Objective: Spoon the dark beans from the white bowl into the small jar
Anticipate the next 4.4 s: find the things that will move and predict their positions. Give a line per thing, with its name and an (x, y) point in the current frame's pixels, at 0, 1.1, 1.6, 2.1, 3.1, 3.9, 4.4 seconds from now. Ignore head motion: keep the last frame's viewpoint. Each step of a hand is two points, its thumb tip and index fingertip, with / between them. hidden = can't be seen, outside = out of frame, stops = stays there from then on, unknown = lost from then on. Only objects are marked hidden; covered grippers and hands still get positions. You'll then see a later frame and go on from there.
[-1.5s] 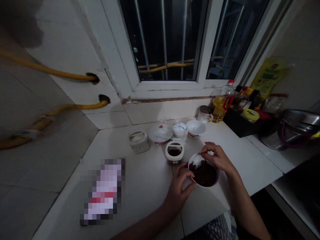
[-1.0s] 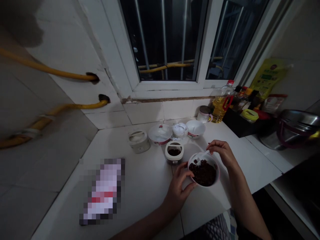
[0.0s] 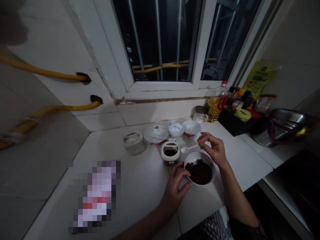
small white plastic spoon: (190, 148) (197, 155) (177, 152) (197, 154) (197, 155) (196, 156) (195, 153)
right hand: (199, 144)/(199, 146) (205, 146)/(204, 147) (183, 150)/(181, 153) (203, 149)/(203, 152) (204, 150)/(202, 150) (204, 151)/(201, 151) (203, 146)/(202, 146)

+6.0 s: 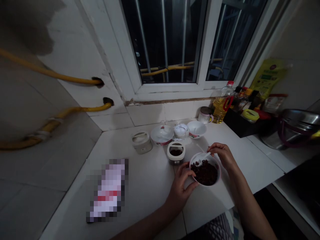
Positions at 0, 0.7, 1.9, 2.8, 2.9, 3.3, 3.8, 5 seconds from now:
small white plastic spoon: (203, 158) (182, 151) (203, 159) (186, 149) (195, 148) (202, 160) stops
right hand: (211, 151)/(209, 152) (191, 150)/(188, 153) (211, 154)/(210, 154) (195, 148)/(192, 151) (204, 146)/(203, 148) (207, 156)/(207, 159) (212, 155)/(212, 156) (211, 156)/(212, 156)

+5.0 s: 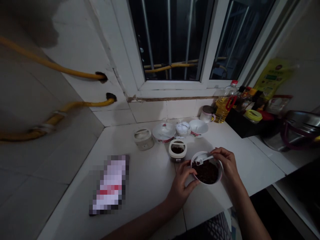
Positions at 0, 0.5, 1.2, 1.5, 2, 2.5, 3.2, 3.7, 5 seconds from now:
small white plastic spoon: (205, 159) (198, 144) (207, 157) (203, 160) (204, 158) (188, 146) (202, 162) (205, 160) (206, 156)
right hand: (213, 156)/(214, 156) (211, 142)/(210, 143) (213, 154)/(212, 156) (209, 155)/(208, 157) (214, 154)/(214, 155) (197, 146)/(195, 148) (207, 158)/(207, 160) (214, 156)/(214, 156) (212, 153)/(211, 156)

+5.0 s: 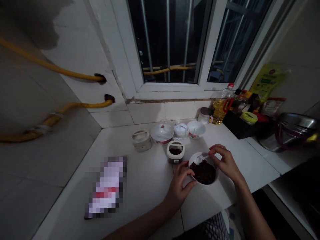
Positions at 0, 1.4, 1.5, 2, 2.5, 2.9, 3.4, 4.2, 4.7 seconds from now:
small white plastic spoon: (203, 157) (201, 155) (198, 150) (194, 149) (200, 160) (203, 157) (202, 160) (202, 158) (185, 145)
right hand: (209, 154)/(209, 157) (210, 150)/(210, 151) (208, 146)/(208, 147) (205, 148)/(203, 149) (204, 157)/(204, 159) (210, 150)/(209, 150) (209, 155)/(208, 155) (210, 153)/(210, 153) (194, 144)/(193, 147)

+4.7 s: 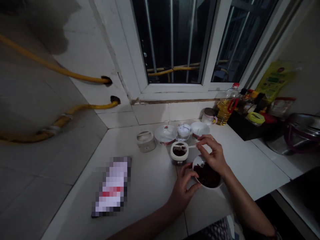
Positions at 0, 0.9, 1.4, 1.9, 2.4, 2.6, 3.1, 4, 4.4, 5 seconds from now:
small white plastic spoon: (189, 147) (202, 158) (204, 157) (190, 146) (201, 151) (206, 155) (203, 159) (204, 157) (204, 158) (199, 146)
right hand: (199, 146)/(197, 148) (207, 156)/(207, 157) (212, 151)/(211, 150) (201, 143)/(201, 144) (212, 146)/(212, 147) (214, 148)/(214, 150) (207, 155)/(206, 156) (212, 150)/(210, 150) (211, 152)/(210, 151) (208, 142)/(208, 141)

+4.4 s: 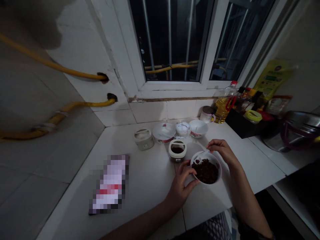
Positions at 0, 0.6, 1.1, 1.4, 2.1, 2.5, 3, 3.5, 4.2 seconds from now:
small white plastic spoon: (202, 155) (197, 144) (194, 148) (203, 153) (202, 155) (202, 152) (184, 148) (203, 153) (202, 155)
right hand: (209, 149)/(208, 148) (206, 139)/(206, 139) (204, 143)/(204, 145) (208, 148)/(208, 151) (210, 148)/(207, 148) (210, 146)/(208, 145) (191, 146)/(189, 148) (209, 148)/(209, 149) (210, 149)/(208, 148)

